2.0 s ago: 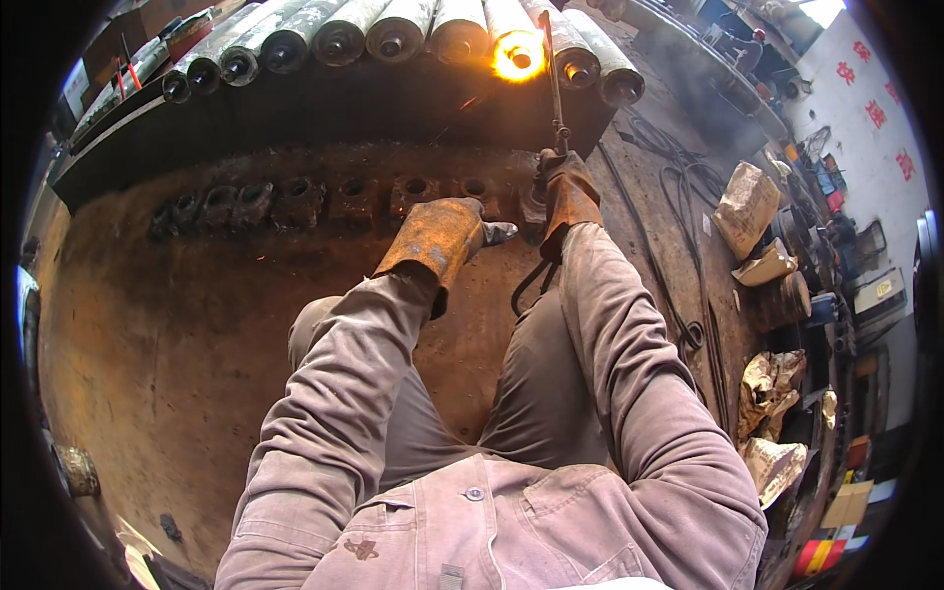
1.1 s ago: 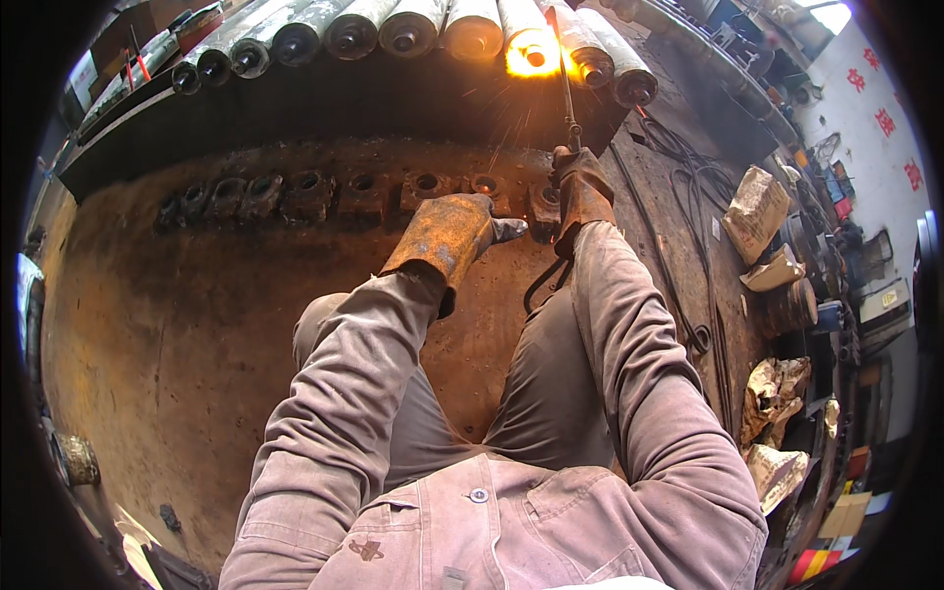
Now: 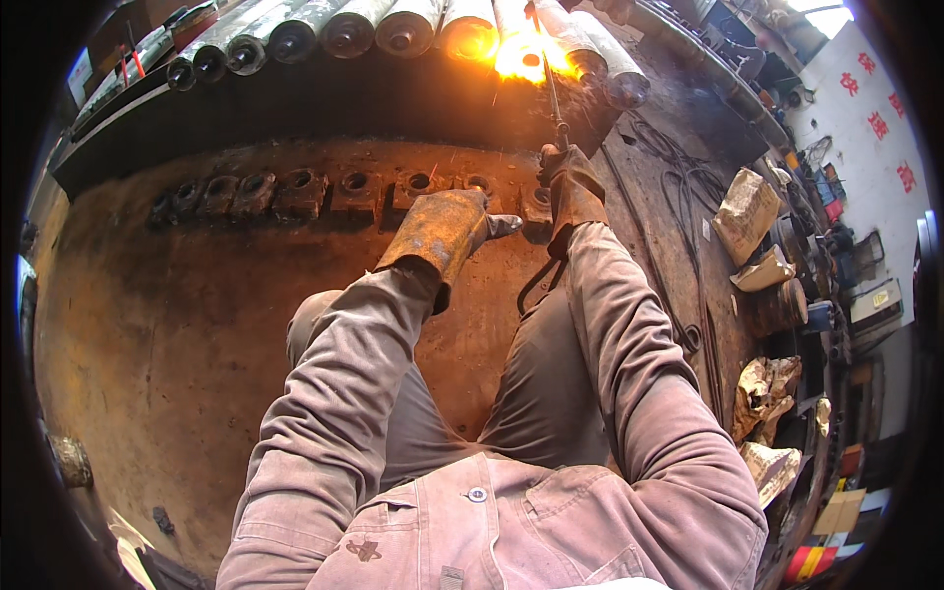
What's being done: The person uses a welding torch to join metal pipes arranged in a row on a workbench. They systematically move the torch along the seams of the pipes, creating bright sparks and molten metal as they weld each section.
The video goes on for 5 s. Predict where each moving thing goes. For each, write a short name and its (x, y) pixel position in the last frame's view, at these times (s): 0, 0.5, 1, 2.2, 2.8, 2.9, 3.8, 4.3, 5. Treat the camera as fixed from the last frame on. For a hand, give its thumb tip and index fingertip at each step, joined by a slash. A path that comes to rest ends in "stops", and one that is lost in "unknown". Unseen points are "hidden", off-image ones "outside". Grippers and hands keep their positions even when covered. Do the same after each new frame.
right hand: (547, 147)/(556, 166) (545, 151)/(555, 167) (546, 150)/(557, 167) (548, 151)/(558, 168) (564, 149)/(570, 168) (564, 150)/(571, 167) (541, 151)/(537, 168) (531, 149)/(530, 162) (548, 146)/(552, 163)

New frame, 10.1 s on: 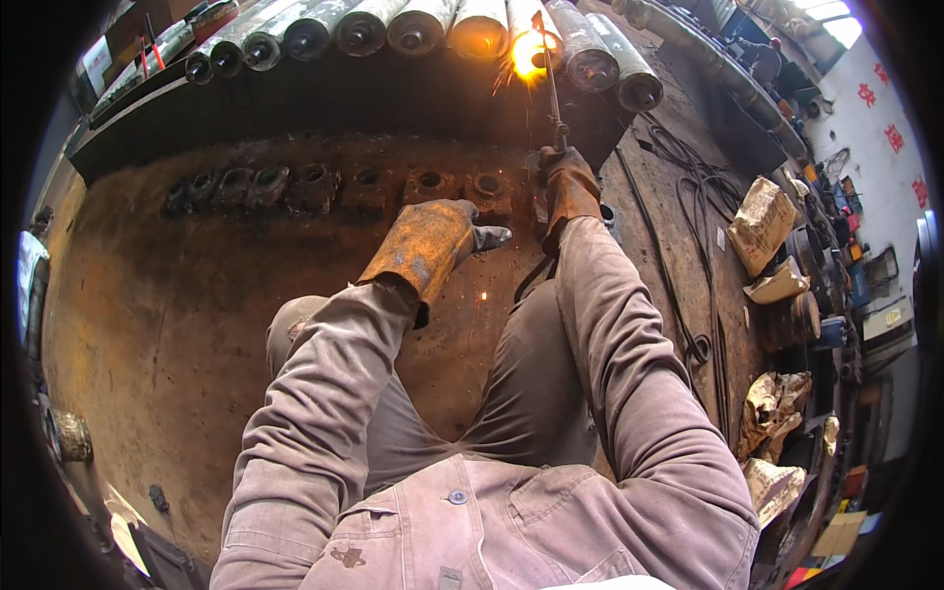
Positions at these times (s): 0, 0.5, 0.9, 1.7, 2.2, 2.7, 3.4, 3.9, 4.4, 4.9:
long metal gas torch: (555, 103) (551, 105) (548, 106) (574, 120) hidden hidden (569, 122) stops
right hand: (549, 150)/(555, 168) (547, 151)/(556, 170) (555, 159)/(566, 169) (596, 171)/(604, 173) unknown

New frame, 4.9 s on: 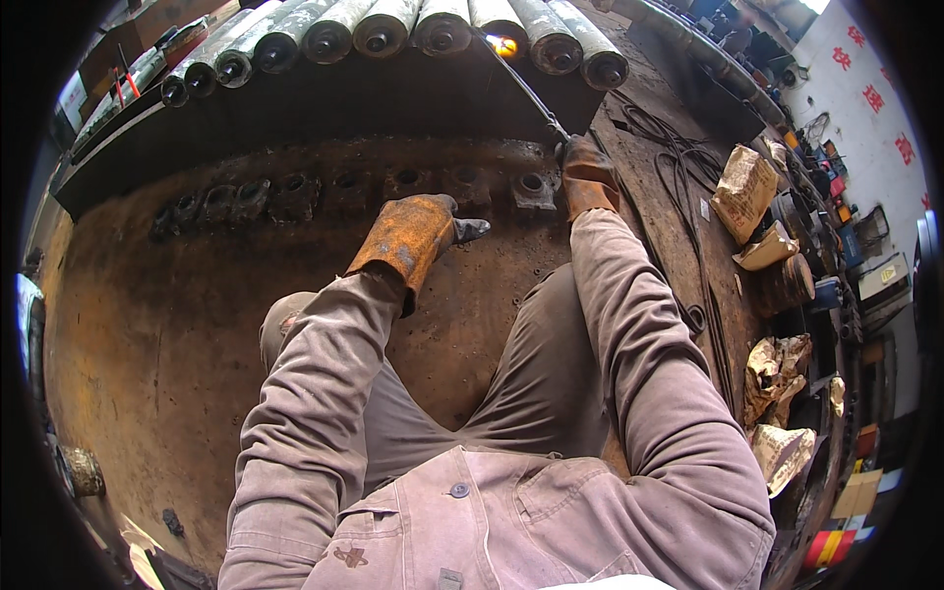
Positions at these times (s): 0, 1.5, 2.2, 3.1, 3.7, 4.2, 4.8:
long metal gas torch: (540, 106) (543, 108) (535, 107) (541, 102) (534, 100) (528, 103) (514, 98)
left hand: (487, 231)/(442, 209) (481, 236)/(438, 217) (469, 238)/(429, 222) (481, 241)/(436, 222) (479, 246)/(434, 227) stops
right hand: (560, 147)/(568, 146) (515, 130)/(513, 139) (500, 134)/(502, 143) (507, 148)/(510, 153) (506, 148)/(513, 152) (503, 139)/(510, 153) (509, 139)/(515, 149)

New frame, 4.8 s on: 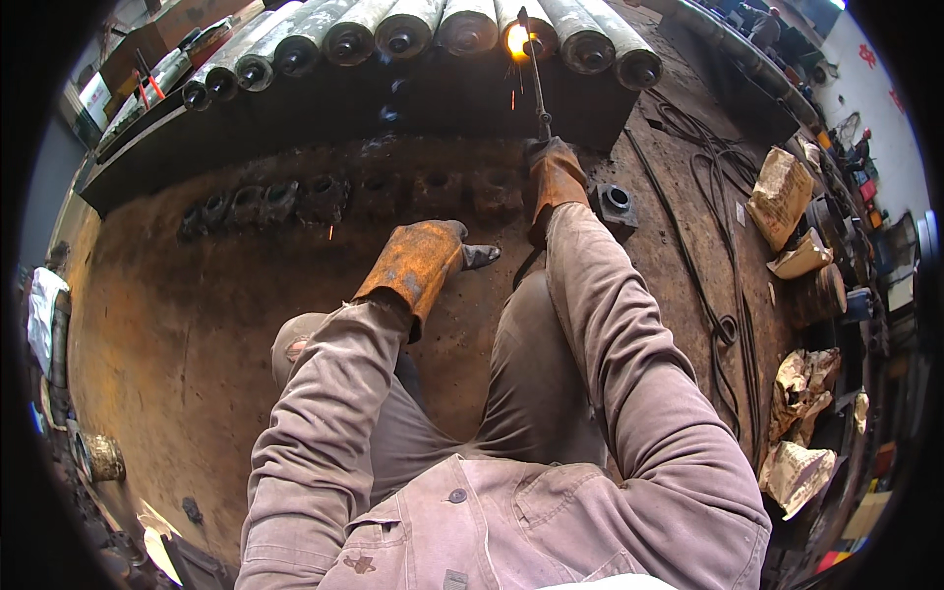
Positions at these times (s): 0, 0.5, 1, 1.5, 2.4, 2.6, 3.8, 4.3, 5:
long metal gas torch: (538, 97) (522, 101) (533, 102) (540, 99) (545, 99) (557, 97) (567, 91) (575, 90) (513, 83)
right hand: (535, 141)/(541, 151) (529, 146)/(537, 151) (535, 153)/(543, 152) (532, 143)/(541, 150) (536, 147)/(546, 158) (547, 148)/(558, 160) (555, 135)/(563, 150) (551, 140)/(559, 155) (531, 127)/(547, 133)

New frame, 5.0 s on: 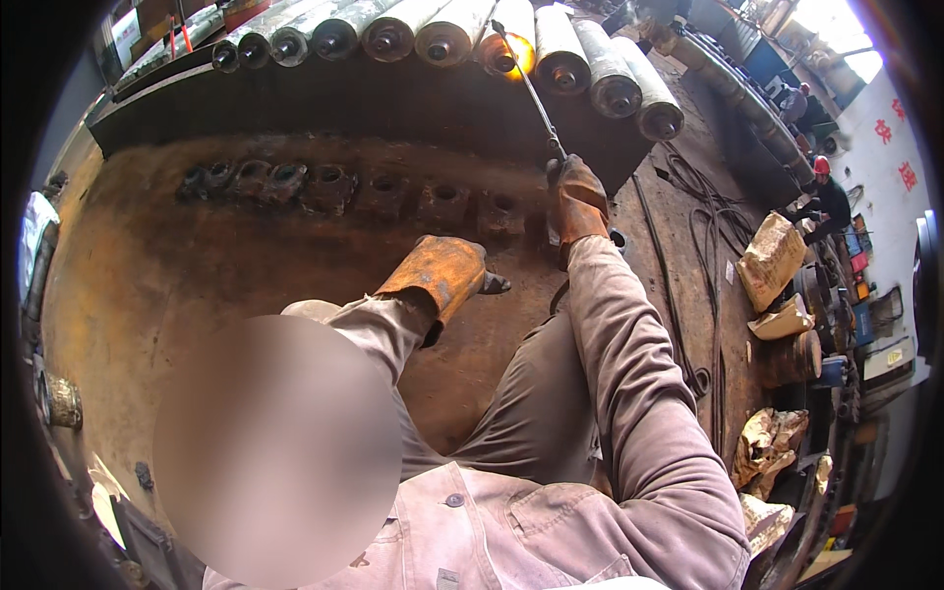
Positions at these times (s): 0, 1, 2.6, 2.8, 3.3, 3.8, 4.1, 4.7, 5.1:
long metal gas torch: (543, 114) (515, 117) (541, 125) (542, 126) (536, 126) (531, 115) (533, 110) (549, 116) (548, 122)
left hand: (469, 288)/(468, 271) (466, 297)/(451, 281) (487, 298)/(448, 281) (483, 297)/(446, 280) (480, 297)/(442, 282) (465, 304)/(441, 284) (441, 301)/(438, 286) (482, 303)/(442, 285) (472, 302)/(440, 285)
right hand: (551, 160)/(564, 168) (526, 157)/(537, 164) (562, 175)/(573, 176) (561, 174)/(572, 176) (557, 172)/(567, 175) (544, 160)/(556, 167) (540, 161)/(548, 171) (534, 163)/(539, 179) (533, 161)/(540, 178)

